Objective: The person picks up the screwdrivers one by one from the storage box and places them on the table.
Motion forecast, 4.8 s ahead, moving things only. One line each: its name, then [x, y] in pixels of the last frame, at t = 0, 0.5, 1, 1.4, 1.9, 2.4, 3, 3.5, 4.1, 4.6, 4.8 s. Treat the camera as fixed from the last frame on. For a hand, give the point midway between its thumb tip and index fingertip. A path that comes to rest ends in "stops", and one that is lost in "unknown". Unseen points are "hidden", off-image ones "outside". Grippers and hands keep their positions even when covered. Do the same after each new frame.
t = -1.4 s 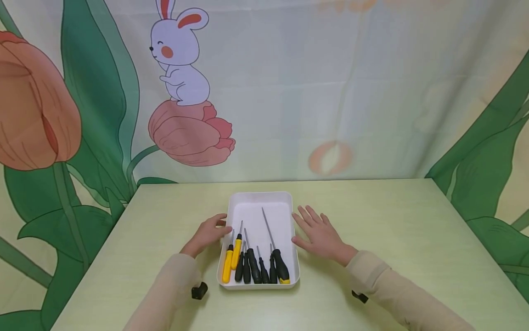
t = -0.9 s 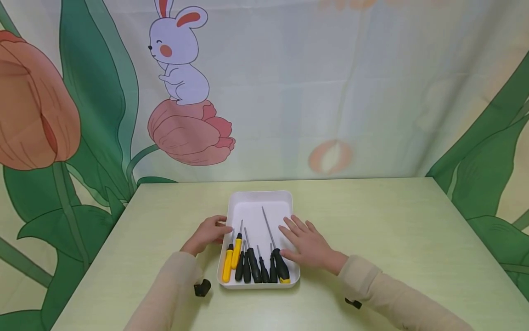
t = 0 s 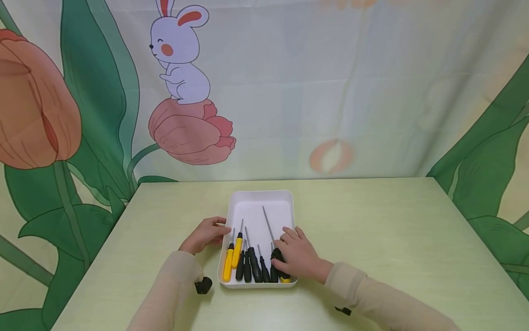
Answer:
large black screwdriver with yellow end: [279, 257] [279, 256] [278, 256] [277, 255] [278, 256] [279, 256] [277, 253] [276, 249] [280, 241] [290, 233] [294, 229]
right hand: [267, 242] [272, 244] [272, 245] [272, 247] [270, 247] [271, 245] [269, 240] [269, 234] [271, 226] [279, 218] [282, 215]

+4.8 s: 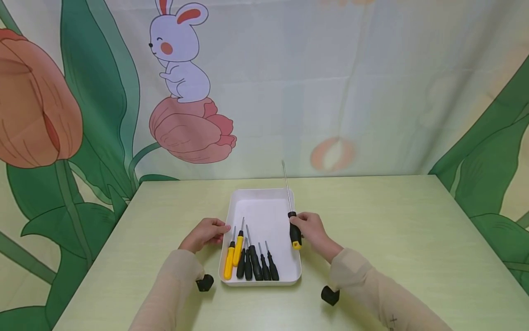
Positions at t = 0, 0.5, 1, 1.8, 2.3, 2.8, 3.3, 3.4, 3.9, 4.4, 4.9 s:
large black screwdriver with yellow end: [294, 227] [304, 225] [310, 226] [313, 227] [312, 227] [312, 227] [312, 227] [312, 227] [315, 228] stops
right hand: [283, 214] [291, 212] [297, 214] [300, 217] [300, 217] [299, 217] [300, 216] [300, 217] [302, 217] stops

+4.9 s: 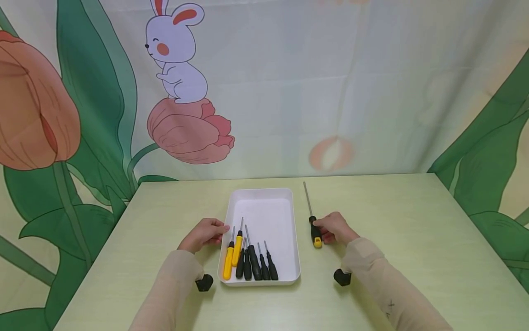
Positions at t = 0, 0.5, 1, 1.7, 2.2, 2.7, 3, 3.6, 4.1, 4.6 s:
right hand: [304, 218] [306, 217] [291, 221] [268, 235] [262, 243] [263, 249] [264, 250] [264, 251] [264, 248] [263, 240]

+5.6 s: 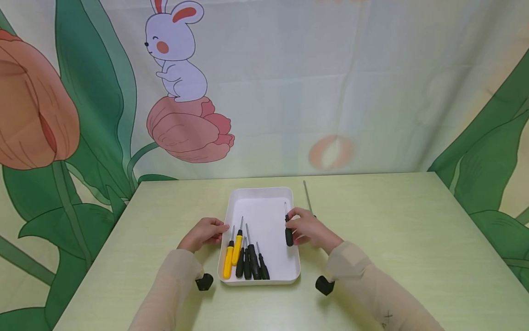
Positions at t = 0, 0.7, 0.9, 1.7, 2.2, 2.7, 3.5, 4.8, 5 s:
small black screwdriver: [288, 233] [308, 222] [312, 221] [324, 223] [326, 227] stops
right hand: [279, 216] [295, 207] [299, 206] [310, 209] [312, 213] [312, 216] stops

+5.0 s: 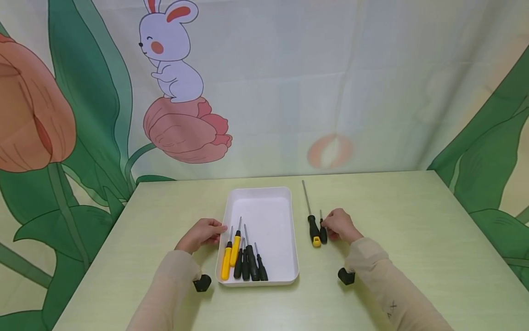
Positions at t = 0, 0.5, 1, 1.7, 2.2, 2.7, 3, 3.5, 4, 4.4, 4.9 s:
right hand: [312, 217] [315, 217] [313, 213] [297, 213] [285, 219] [274, 227] [267, 234] [260, 244] [256, 250] stops

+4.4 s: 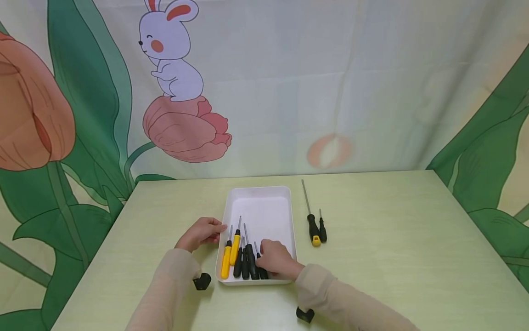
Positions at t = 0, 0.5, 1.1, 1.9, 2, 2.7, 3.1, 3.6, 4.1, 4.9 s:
small black screwdriver: [262, 269] [263, 269] [264, 268] [268, 258] [269, 256] [279, 239] [291, 230] [305, 223] [318, 221] [329, 227]
right hand: [256, 249] [257, 250] [256, 249] [260, 239] [261, 237] [271, 222] [280, 214] [292, 208] [304, 208] [316, 213]

